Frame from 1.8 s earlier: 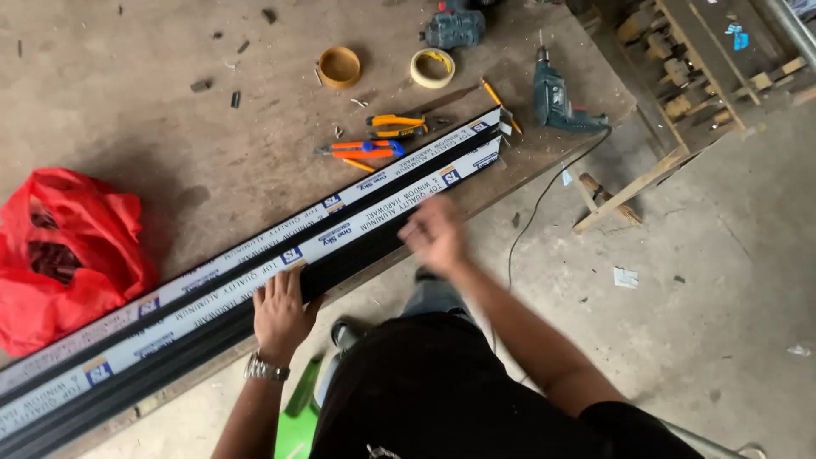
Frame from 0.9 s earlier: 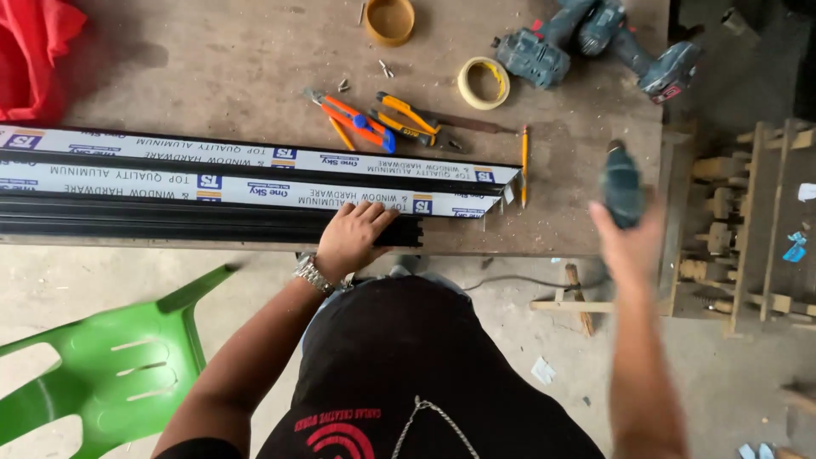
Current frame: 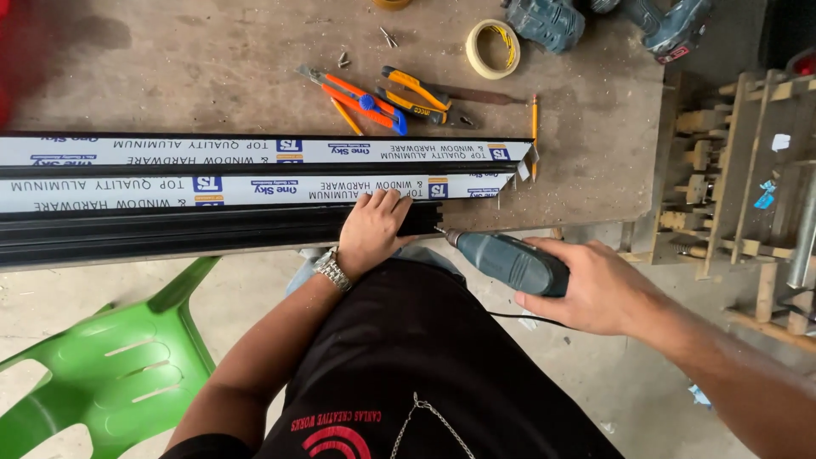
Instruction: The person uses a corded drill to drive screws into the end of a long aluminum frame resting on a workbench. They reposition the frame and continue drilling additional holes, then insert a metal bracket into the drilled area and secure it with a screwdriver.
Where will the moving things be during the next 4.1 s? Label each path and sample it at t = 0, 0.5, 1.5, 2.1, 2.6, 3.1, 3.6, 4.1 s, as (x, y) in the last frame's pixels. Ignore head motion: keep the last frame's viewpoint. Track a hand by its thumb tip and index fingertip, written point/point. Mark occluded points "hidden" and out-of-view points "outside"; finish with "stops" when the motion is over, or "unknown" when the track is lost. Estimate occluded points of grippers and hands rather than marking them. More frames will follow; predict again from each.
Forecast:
teal corded drill: (510, 261) (499, 257) (477, 256) (480, 261) (493, 251) (494, 256) (484, 259) (482, 258)
right hand: (522, 302)/(519, 248) (504, 296)/(509, 245) (484, 298)/(492, 250) (502, 308)/(491, 242) (506, 295)/(496, 232) (511, 296)/(506, 240) (501, 298)/(497, 242) (499, 303)/(496, 244)

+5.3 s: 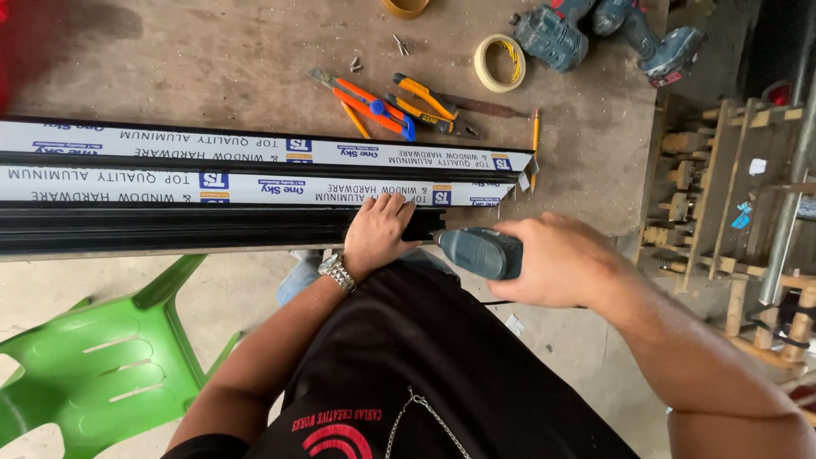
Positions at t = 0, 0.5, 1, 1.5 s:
teal corded drill: (481, 251) (482, 242) (475, 260) (470, 264)
right hand: (482, 294)/(489, 255) (490, 273)/(502, 260) (497, 284)/(496, 260) (492, 300)/(472, 247)

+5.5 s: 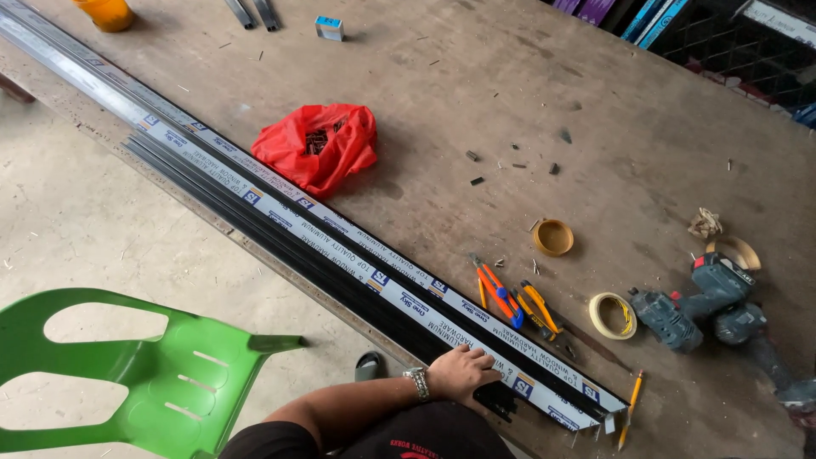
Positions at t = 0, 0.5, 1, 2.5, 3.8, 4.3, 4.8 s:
teal corded drill: hidden outside outside (567, 425) (561, 406) (565, 423) (559, 423)
black square-cut aluminum profile: (306, 272) (326, 277) (349, 292) (349, 297) (353, 301) stops

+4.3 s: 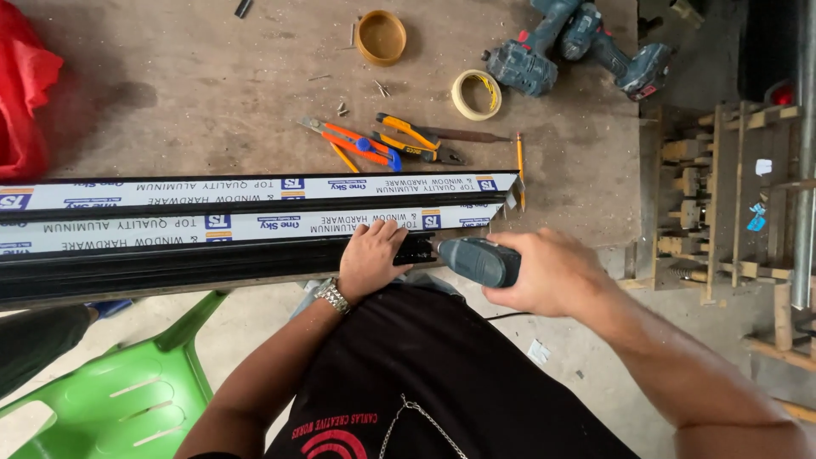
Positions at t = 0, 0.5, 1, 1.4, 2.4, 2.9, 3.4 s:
teal corded drill: (479, 260) (475, 262) (462, 259) (485, 255) (470, 259) (466, 257) (467, 267)
right hand: (485, 292)/(486, 248) (501, 291)/(475, 247) (486, 282)/(466, 245) (500, 287)/(498, 257) (481, 291)/(480, 254) (475, 291)/(481, 265) (480, 295)/(484, 276)

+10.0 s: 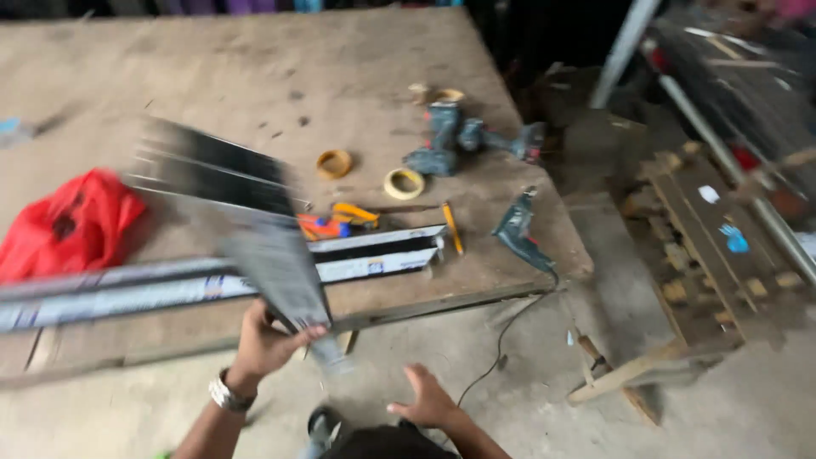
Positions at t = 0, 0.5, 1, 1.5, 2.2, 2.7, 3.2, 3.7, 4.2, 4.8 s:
teal corded drill: (516, 231) (516, 231) (516, 231) (516, 231) (514, 224) (546, 224) (479, 286) (466, 279) stops
black square-cut aluminum profile: (274, 270) (216, 326) (157, 341) (165, 330) (258, 309) (274, 304) (268, 315) (271, 312) (273, 315) (276, 318)
left hand: (321, 329)/(297, 306) (153, 321)/(171, 314) (89, 325)/(88, 358) (59, 312)/(41, 348) (393, 310)/(394, 275) (427, 304)/(410, 276) stops
right hand: (389, 404)/(404, 363) (448, 358)/(461, 305) (327, 329)/(316, 288) (315, 326)/(310, 295) (489, 239)/(538, 210) (535, 250)/(534, 226) (473, 289)/(475, 257) (457, 279)/(467, 255) (455, 275)/(463, 252) (454, 283)/(457, 251)

